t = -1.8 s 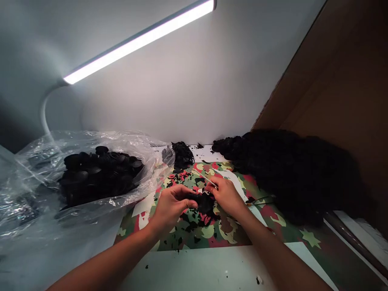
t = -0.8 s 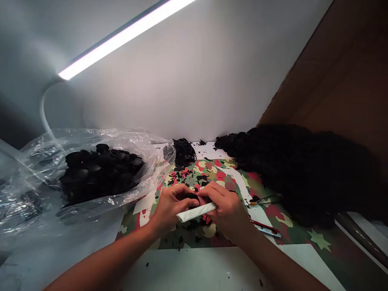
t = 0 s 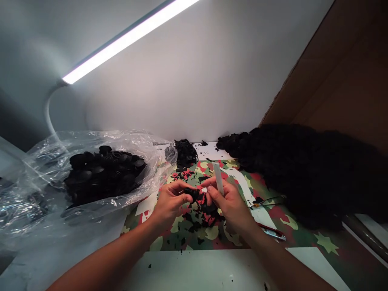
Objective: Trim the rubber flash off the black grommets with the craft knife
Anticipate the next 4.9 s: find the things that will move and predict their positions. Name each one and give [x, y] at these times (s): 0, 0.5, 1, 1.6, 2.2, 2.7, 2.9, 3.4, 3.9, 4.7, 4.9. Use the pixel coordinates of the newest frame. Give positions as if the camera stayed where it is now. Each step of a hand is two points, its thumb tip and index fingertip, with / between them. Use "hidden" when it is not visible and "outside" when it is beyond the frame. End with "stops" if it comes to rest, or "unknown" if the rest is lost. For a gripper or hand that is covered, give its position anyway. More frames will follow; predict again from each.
white-handled craft knife: [219, 181] [216, 216] [218, 187] [204, 192] [214, 187] [224, 179] [244, 186] [239, 203] [239, 203] [239, 198] [238, 201]
right hand: [206, 186]/[202, 188] [201, 197]/[198, 202] [197, 194]/[197, 196] [208, 194]/[205, 197] [202, 191]/[202, 198] [211, 181]/[207, 198] [234, 175]/[210, 188] [205, 199]/[208, 205] [205, 198]/[207, 205] [205, 191]/[209, 201] [205, 195]/[209, 203]

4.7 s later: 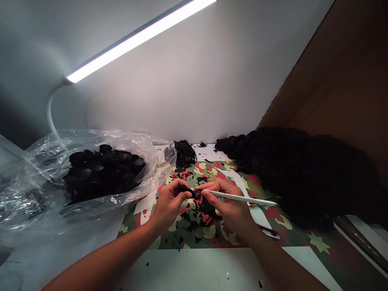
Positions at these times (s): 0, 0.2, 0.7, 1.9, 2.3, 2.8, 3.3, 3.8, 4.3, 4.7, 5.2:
white-handled craft knife: [236, 197] [236, 201] [235, 203] [240, 191] [242, 187] [210, 208] [203, 156] [246, 170] [301, 116] [205, 186] [236, 193]
black rubber grommet: [193, 192] [194, 194] [194, 195] [189, 189] [127, 150] hidden hidden hidden hidden hidden hidden
clump of black rubber scraps: [207, 208] [207, 208] [207, 208] [207, 208] [207, 208] [204, 200] [200, 151] hidden hidden hidden hidden
bunch of untrimmed black grommets: hidden hidden hidden hidden hidden hidden hidden hidden [274, 136] [180, 185] [180, 195]
left hand: [194, 192]/[190, 193] [194, 193]/[190, 193] [193, 193]/[190, 195] [189, 183]/[194, 183] [136, 151]/[138, 144] [159, 189]/[168, 185] [187, 202]/[187, 201] [189, 210]/[191, 218] [179, 199]/[183, 207] [166, 186]/[173, 178] [180, 207]/[185, 195]
right hand: [203, 190]/[208, 200] [203, 194]/[207, 202] [202, 196]/[205, 205] [217, 174]/[212, 182] [224, 168]/[227, 183] [201, 204]/[208, 198] [197, 151]/[200, 154] [243, 158]/[246, 158] [285, 100]/[288, 112] [188, 167]/[189, 166] [230, 178]/[228, 173]

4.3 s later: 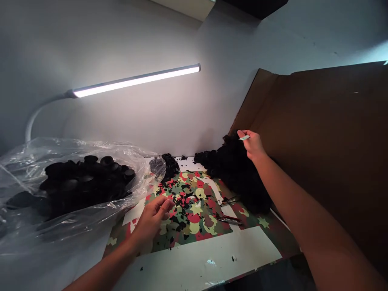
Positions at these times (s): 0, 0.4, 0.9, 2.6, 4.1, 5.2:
white-handled craft knife: [245, 138] [192, 185] [212, 194] [220, 193] [213, 188] [205, 220]
bunch of untrimmed black grommets: [233, 150] [174, 187] [170, 198] [177, 192] [173, 182] [173, 182]
left hand: [172, 199]/[173, 209] [160, 190]/[162, 185] [170, 210]/[174, 198] [174, 189]/[167, 202] [177, 192]/[175, 199] [180, 196]/[171, 205]
right hand: [237, 128]/[239, 136] [180, 171]/[179, 172] [208, 183]/[206, 179] [205, 180]/[192, 178] [196, 183]/[196, 188] [187, 198]/[186, 203]

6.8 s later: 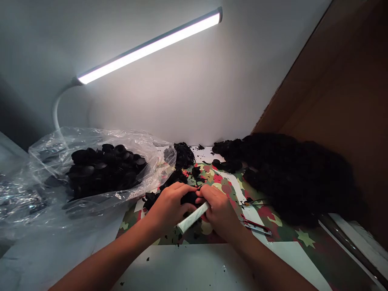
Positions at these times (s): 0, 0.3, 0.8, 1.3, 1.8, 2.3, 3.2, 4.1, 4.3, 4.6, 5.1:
white-handled craft knife: [195, 216] [199, 231] [220, 228] [218, 196] [219, 196] [226, 187] [201, 221] [194, 222] [200, 217] [195, 202] [216, 180]
black rubber grommet: [190, 198] [191, 200] [192, 201] [177, 193] [186, 194] [190, 194] [189, 200] [188, 205] [189, 204] [192, 208] [180, 195]
left hand: [191, 203]/[199, 193] [194, 204]/[201, 201] [194, 205]/[200, 204] [185, 193]/[186, 190] [193, 199]/[193, 190] [192, 194]/[192, 186] [195, 208]/[192, 198] [183, 209]/[188, 210] [184, 205]/[190, 208] [187, 204]/[189, 219] [185, 191]/[177, 194]
right hand: [202, 197]/[199, 204] [200, 201]/[202, 209] [199, 194]/[207, 207] [205, 184]/[209, 201] [194, 192]/[196, 202] [197, 191]/[198, 201] [193, 204]/[186, 187] [193, 205]/[201, 216] [195, 200]/[203, 212] [199, 188]/[203, 200] [207, 180]/[200, 189]

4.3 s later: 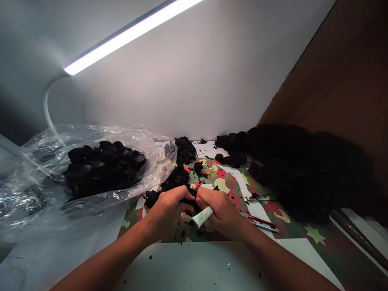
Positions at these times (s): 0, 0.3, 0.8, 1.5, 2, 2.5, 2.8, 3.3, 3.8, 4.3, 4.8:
white-handled craft knife: [204, 216] [198, 200] [220, 177] [221, 180] [249, 191] [235, 211] [235, 211] [235, 206] [225, 220] [234, 213] [227, 222]
black rubber grommet: [192, 203] [195, 207] [182, 194] [190, 192] [188, 193] [192, 193] [192, 193] [193, 195] [192, 194] [193, 198] [190, 197]
left hand: [187, 204]/[192, 207] [189, 203]/[191, 219] [186, 191]/[179, 193] [197, 198]/[192, 188] [192, 195]/[187, 194] [193, 195]/[189, 195] [194, 196]/[190, 196] [194, 198]/[190, 197] [193, 197]/[189, 194] [195, 201]/[190, 199] [194, 200]/[190, 199]
right hand: [198, 199]/[206, 211] [202, 186]/[206, 198] [210, 177]/[203, 186] [199, 192]/[198, 201] [225, 177]/[205, 187] [202, 201]/[209, 206] [202, 201]/[207, 205] [202, 199]/[207, 206] [199, 194]/[201, 202] [201, 204]/[205, 211] [198, 201]/[200, 210]

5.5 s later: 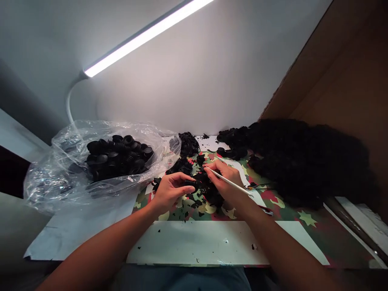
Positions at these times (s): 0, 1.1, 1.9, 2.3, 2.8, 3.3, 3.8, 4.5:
white-handled craft knife: [229, 182] [228, 197] [246, 185] [227, 200] [232, 189] [240, 183] [233, 198] [230, 207]
right hand: [207, 169]/[209, 174] [197, 180]/[201, 192] [216, 164]/[210, 169] [202, 178]/[201, 188] [201, 177]/[203, 190] [217, 166]/[202, 173] [201, 189]/[205, 194] [201, 189]/[204, 197]

